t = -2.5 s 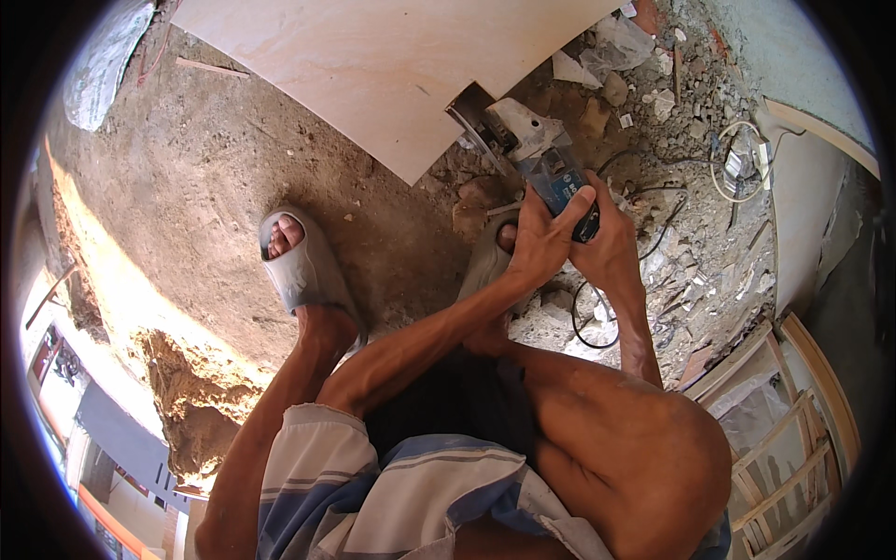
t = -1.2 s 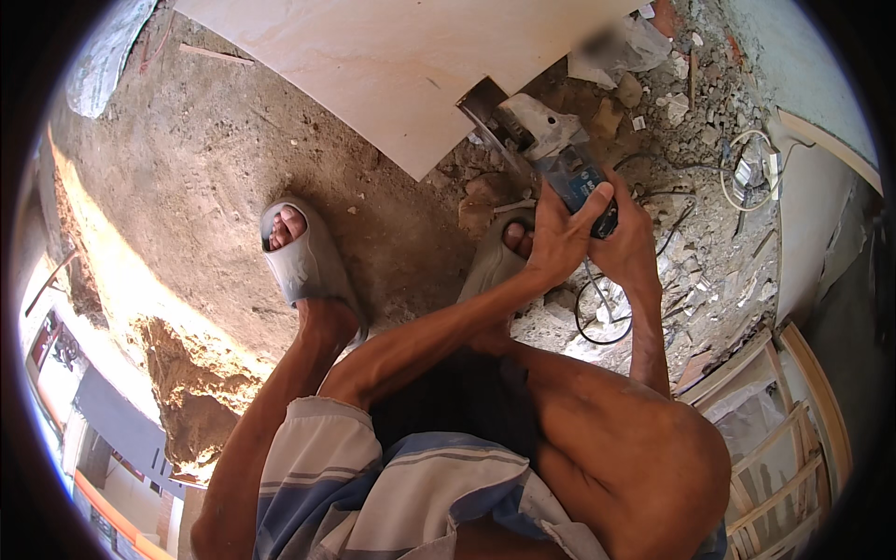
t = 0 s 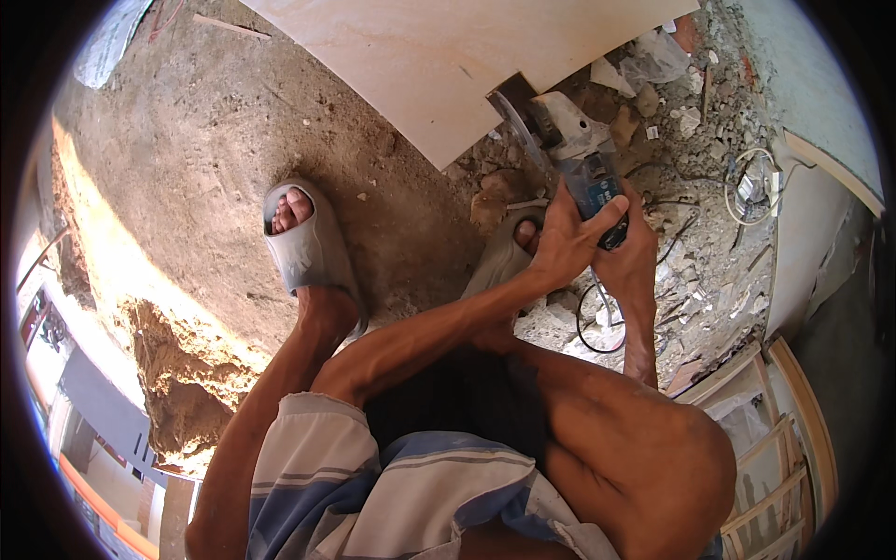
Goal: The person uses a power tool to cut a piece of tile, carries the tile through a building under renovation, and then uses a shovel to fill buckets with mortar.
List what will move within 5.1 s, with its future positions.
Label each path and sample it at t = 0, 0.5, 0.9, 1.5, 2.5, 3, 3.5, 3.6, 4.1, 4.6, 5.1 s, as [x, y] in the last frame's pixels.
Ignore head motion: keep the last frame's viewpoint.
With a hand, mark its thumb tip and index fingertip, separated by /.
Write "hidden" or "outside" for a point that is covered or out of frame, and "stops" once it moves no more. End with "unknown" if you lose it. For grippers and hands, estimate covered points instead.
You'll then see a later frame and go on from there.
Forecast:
blue and gray angle grinder: [582, 160] [577, 162] [577, 160] [576, 162] [566, 164] stops
left hand: [622, 201]/[599, 181] [618, 204]/[595, 181] [617, 202]/[594, 180] [615, 205]/[593, 183] [601, 210]/[579, 184] [598, 210]/[572, 186] [596, 207]/[575, 187] [597, 207]/[577, 188] [603, 205]/[579, 184] [605, 203]/[583, 185] [609, 201]/[585, 183]
right hand: [583, 228]/[617, 179] [584, 224]/[612, 180] [579, 228]/[611, 183] [574, 228]/[608, 186] [561, 230]/[596, 191] [556, 229]/[591, 192] [557, 230]/[591, 191] [560, 230]/[593, 191] [562, 231]/[598, 185] [568, 229]/[601, 187] [575, 226]/[604, 183]

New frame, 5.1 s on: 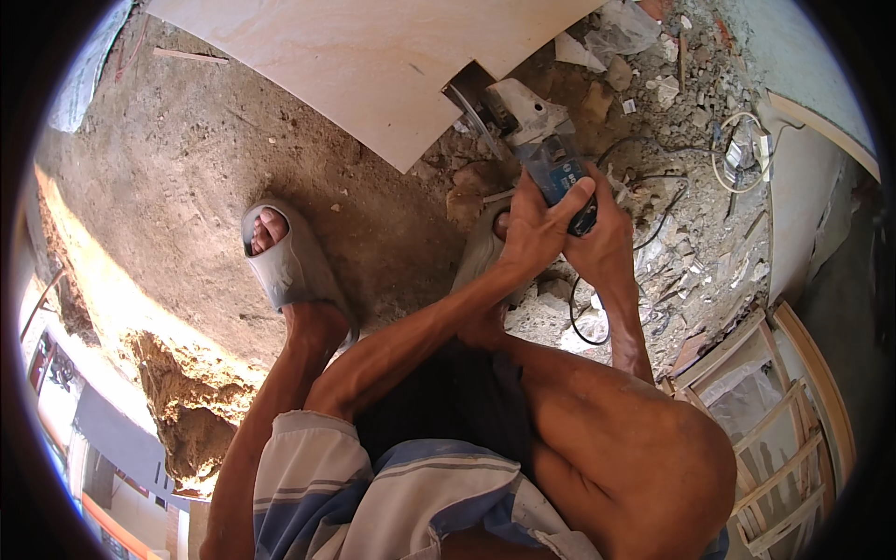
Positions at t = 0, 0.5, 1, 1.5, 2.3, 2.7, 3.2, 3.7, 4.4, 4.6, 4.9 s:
blue and gray angle grinder: [542, 144] [541, 144] [545, 143] [549, 142] [560, 153] [616, 180] [614, 197] [561, 187] [532, 166] [531, 166] [525, 166]
left hand: [589, 183]/[563, 167] [589, 183]/[562, 165] [591, 182]/[565, 166] [596, 180]/[569, 161] [607, 195]/[575, 173] [661, 244]/[617, 207] [668, 259]/[640, 217] [612, 220]/[592, 171] [587, 202]/[574, 150] [583, 199]/[572, 147] [578, 196]/[564, 145]
right hand: [556, 213]/[582, 165] [556, 213]/[583, 166] [557, 215]/[585, 164] [564, 212]/[590, 162] [565, 224]/[594, 170] [591, 267]/[631, 224] [595, 269]/[625, 223] [582, 226]/[604, 180] [580, 201]/[590, 155] [580, 200]/[587, 154] [575, 199]/[581, 152]

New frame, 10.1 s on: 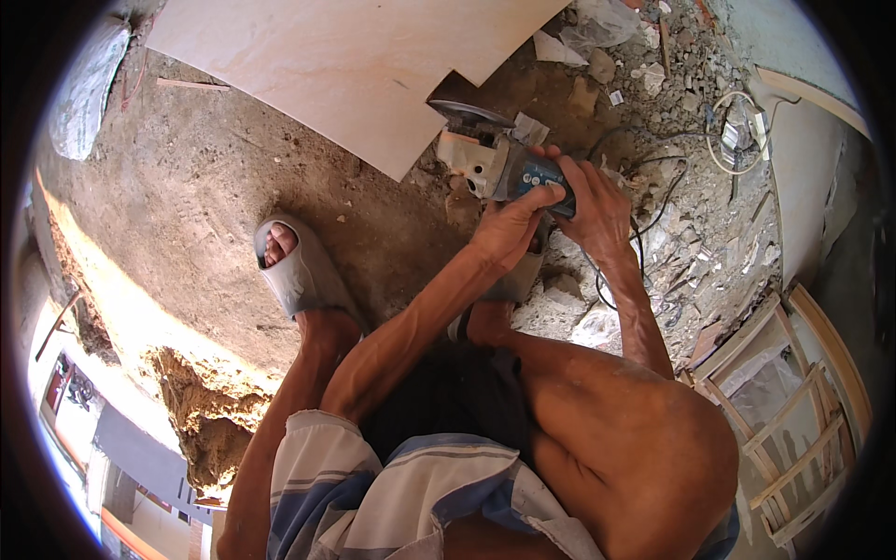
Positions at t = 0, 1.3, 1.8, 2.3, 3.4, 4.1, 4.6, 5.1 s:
blue and gray angle grinder: [507, 168] [508, 165] [506, 166] [509, 164] [526, 156] [541, 177] [679, 220] [691, 219]
left hand: [558, 193]/[543, 150] [558, 191]/[544, 151] [558, 192]/[543, 150] [557, 189]/[543, 149] [569, 187]/[555, 145] [582, 207]/[570, 171] [661, 262]/[658, 214] [699, 250]/[684, 243]
right hand: [558, 201]/[560, 155] [559, 199]/[561, 155] [558, 201]/[561, 155] [558, 199]/[561, 154] [569, 196]/[571, 151] [573, 211]/[585, 169] [609, 278]/[643, 233] [630, 294]/[639, 236]

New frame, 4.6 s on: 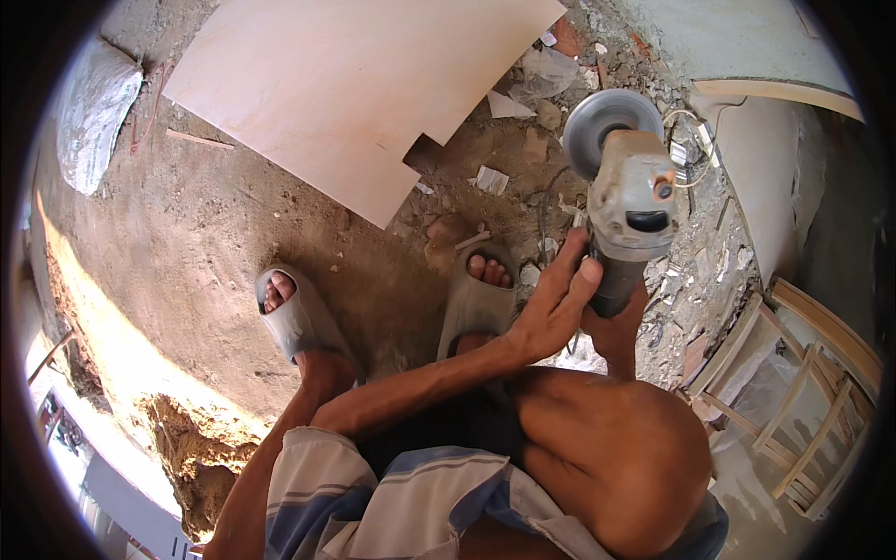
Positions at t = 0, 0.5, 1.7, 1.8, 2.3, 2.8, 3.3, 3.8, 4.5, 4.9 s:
blue and gray angle grinder: [623, 231] [635, 227] [624, 148] [596, 123] [590, 121] [581, 125] [574, 137] stops
large beige notched tile: [364, 70] [364, 70] [364, 70] [364, 70] [364, 70] [364, 70] [380, 28] [371, 49] [310, 90] hidden
left hand: [606, 263]/[602, 228] [639, 247]/[631, 248] [323, 197]/[307, 200] [202, 202]/[193, 214] [152, 151]/[155, 164] [167, 79]/[169, 89] [215, 8]/[215, 1] outside/[226, 3] [173, 25]/[167, 50] unknown
right hand: [571, 294]/[597, 251] [592, 304]/[595, 256] [611, 179]/[580, 147] [600, 159]/[571, 131] [593, 154]/[562, 129] [565, 150]/[550, 159] [546, 171]/[564, 179] [533, 156]/[538, 163] [469, 71]/[462, 75] unknown

